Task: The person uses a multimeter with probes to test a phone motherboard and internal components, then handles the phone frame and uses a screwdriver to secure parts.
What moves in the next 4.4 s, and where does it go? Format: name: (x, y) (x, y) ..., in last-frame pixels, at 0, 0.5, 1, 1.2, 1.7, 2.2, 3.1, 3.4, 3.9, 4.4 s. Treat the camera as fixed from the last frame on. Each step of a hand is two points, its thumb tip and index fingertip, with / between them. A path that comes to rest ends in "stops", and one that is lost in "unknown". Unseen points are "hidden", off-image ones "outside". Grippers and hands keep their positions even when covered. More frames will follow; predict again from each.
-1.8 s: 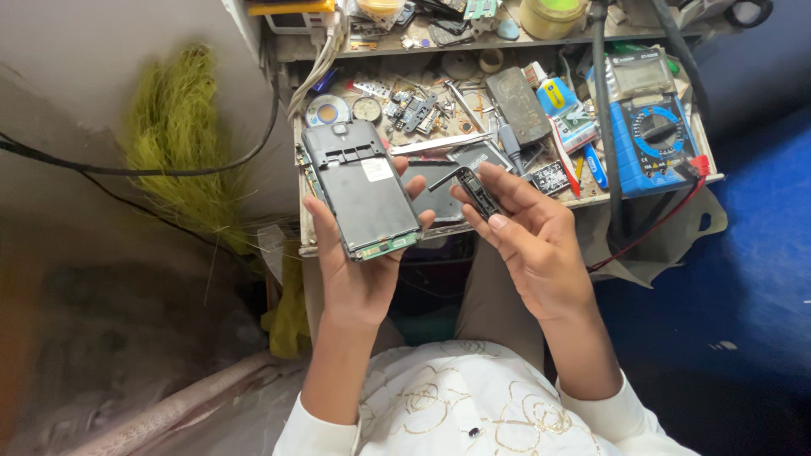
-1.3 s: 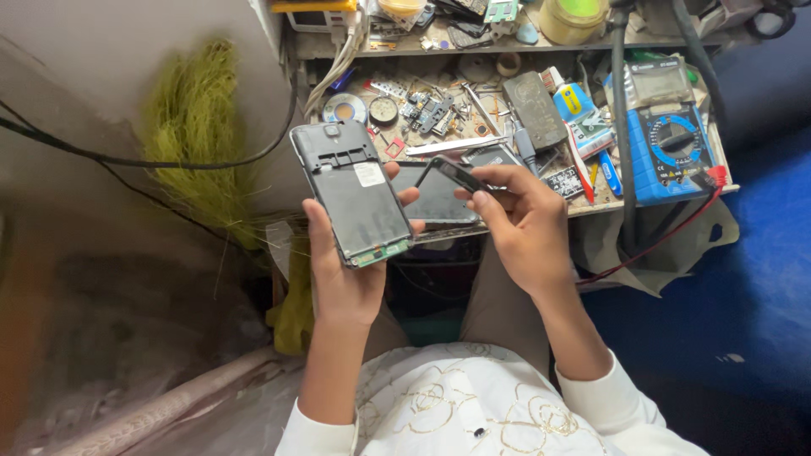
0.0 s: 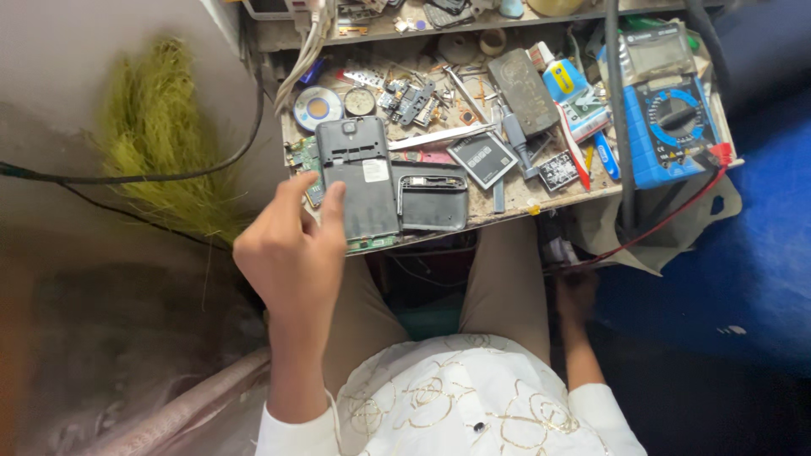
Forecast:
left hand: (340, 188)/(315, 178) (527, 312)/(518, 294) (545, 327)/(539, 308) (545, 326)/(538, 310) (549, 325)/(540, 308) (545, 326)/(533, 313) unknown
right hand: (553, 254)/(570, 256) (566, 263)/(601, 256) (554, 259)/(566, 264) (558, 253)/(567, 257) (558, 247)/(565, 248) (552, 250)/(560, 247) (559, 234)/(566, 225) (561, 237)/(570, 226) (557, 259)/(564, 243) (641, 316)/(654, 276)

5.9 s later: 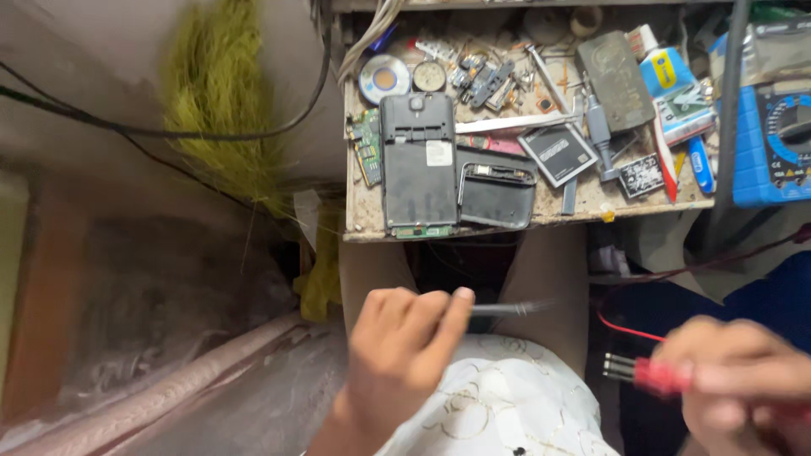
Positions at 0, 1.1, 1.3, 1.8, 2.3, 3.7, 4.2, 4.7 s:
dark phone body with open back: (419, 163) (435, 147) (435, 147) (439, 146) stops
red multimeter probe: (691, 379) (545, 239) (541, 242) (537, 244) (545, 237) stops
black multimeter probe: (482, 309) (395, 246) (402, 250) (401, 247) (419, 261) (413, 262) stops
left hand: (453, 318)/(464, 290) (424, 227)/(409, 222) (427, 228)/(411, 222) (433, 224)/(415, 215) (449, 247)/(436, 238) (438, 246)/(430, 240) stops
right hand: (712, 409)/(694, 381) (516, 237)/(518, 223) (511, 239)/(513, 225) (508, 241)/(510, 228) (521, 232)/(519, 228) (511, 234)/(511, 223) stops

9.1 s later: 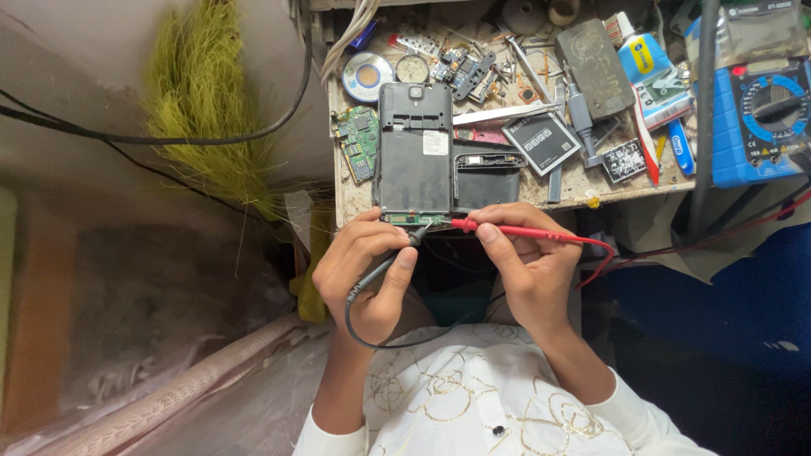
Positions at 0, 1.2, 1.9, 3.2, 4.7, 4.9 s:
dark phone body with open back: (414, 152) (414, 152) (414, 152) (425, 147) (451, 115) (451, 123)
small black phone frame piece: (489, 161) (489, 161) (489, 161) (519, 138) (488, 192) (490, 191)
red multimeter probe: (512, 231) outside hidden hidden hidden hidden
left hand: (411, 246)/(403, 240) (704, 409)/(766, 380) (605, 336)/(602, 304) (414, 124)/(382, 137) (382, 149)/(466, 93) (369, 144)/(465, 88)
right hand: (486, 229)/(479, 219) outside (745, 271)/(764, 246) (528, 174)/(528, 159) (520, 227)/(508, 193) (526, 223)/(498, 191)

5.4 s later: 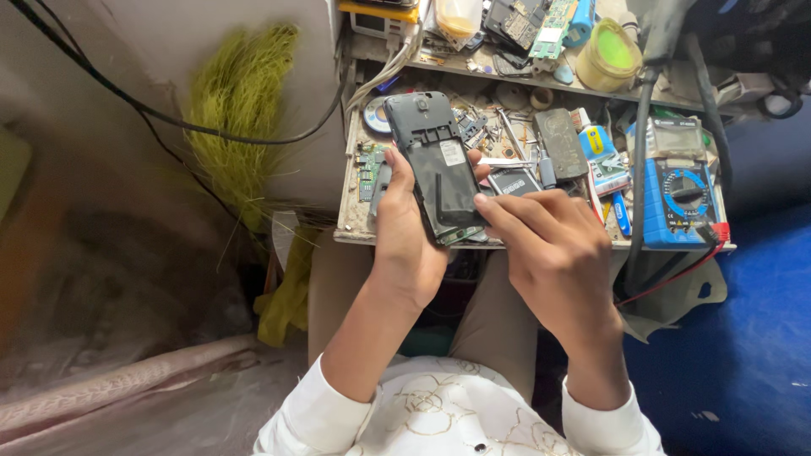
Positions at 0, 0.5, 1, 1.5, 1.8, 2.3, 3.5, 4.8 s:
dark phone body with open back: (436, 167) (438, 175) (438, 175) (437, 183) (442, 190) (355, 244) (361, 249) (418, 184)
small black phone frame piece: (463, 218) (460, 241) (460, 240) (456, 246) (463, 261) (397, 291) (399, 296) (438, 244)
dark phone back cover: (383, 193) (383, 193) (383, 193) (383, 193) (383, 193) (448, 202) (441, 206) (441, 206)
gray precision screwdriver: (547, 172) (547, 172) (547, 172) (547, 172) (547, 172) (547, 172) (547, 172) (587, 170)
left hand: (384, 150)/(458, 144) (385, 153)/(462, 148) (387, 155)/(457, 145) (412, 165)/(468, 171) (438, 181)/(476, 179) (379, 249)/(374, 215) (377, 247)/(377, 223) (392, 165)/(438, 161)
right hand: (495, 227)/(480, 199) (501, 250)/(472, 223) (487, 249)/(467, 221) (500, 243)/(480, 226) (490, 264)/(482, 244) (477, 255)/(477, 233) (496, 232)/(496, 221) (591, 194)/(583, 185)

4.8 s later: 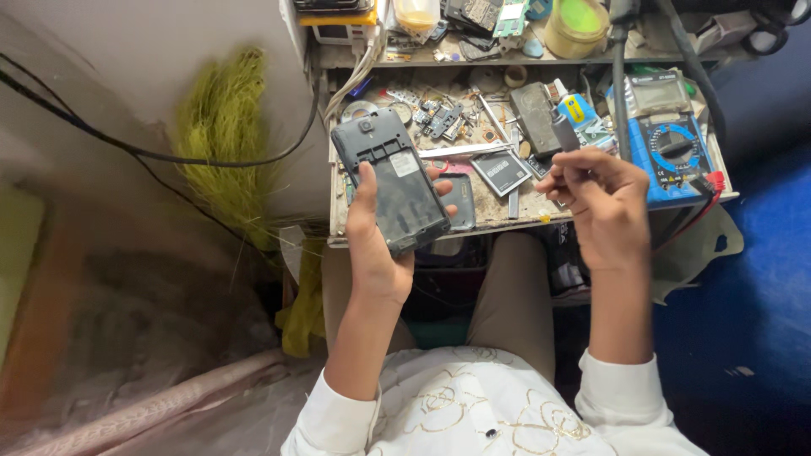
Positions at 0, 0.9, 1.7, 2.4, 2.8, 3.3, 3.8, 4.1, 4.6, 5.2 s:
dark phone body with open back: (389, 181) (387, 181) (387, 178) (407, 175) (418, 180) stops
small black phone frame piece: (418, 237) (417, 231) (419, 226) (432, 229) (444, 232) (443, 233) (447, 234) stops
gray precision screwdriver: (565, 142) (538, 172) (527, 192) (494, 156) (482, 148) (488, 152) (502, 136) (500, 130) (502, 129) (486, 126)
left hand: (360, 167)/(409, 155) (356, 163)/(406, 148) (363, 162)/(405, 152) (417, 189)/(359, 132) (431, 179)/(432, 171) (435, 175)/(437, 169) (442, 179)/(442, 174) stops
right hand: (570, 167)/(560, 159) (515, 181)/(522, 166) (500, 198)/(510, 185) (495, 150)/(503, 140) (484, 141)/(494, 135) (488, 146)/(498, 138) (475, 143)/(535, 95) (469, 143)/(529, 91) (471, 142)/(530, 92) (457, 143)/(503, 82)

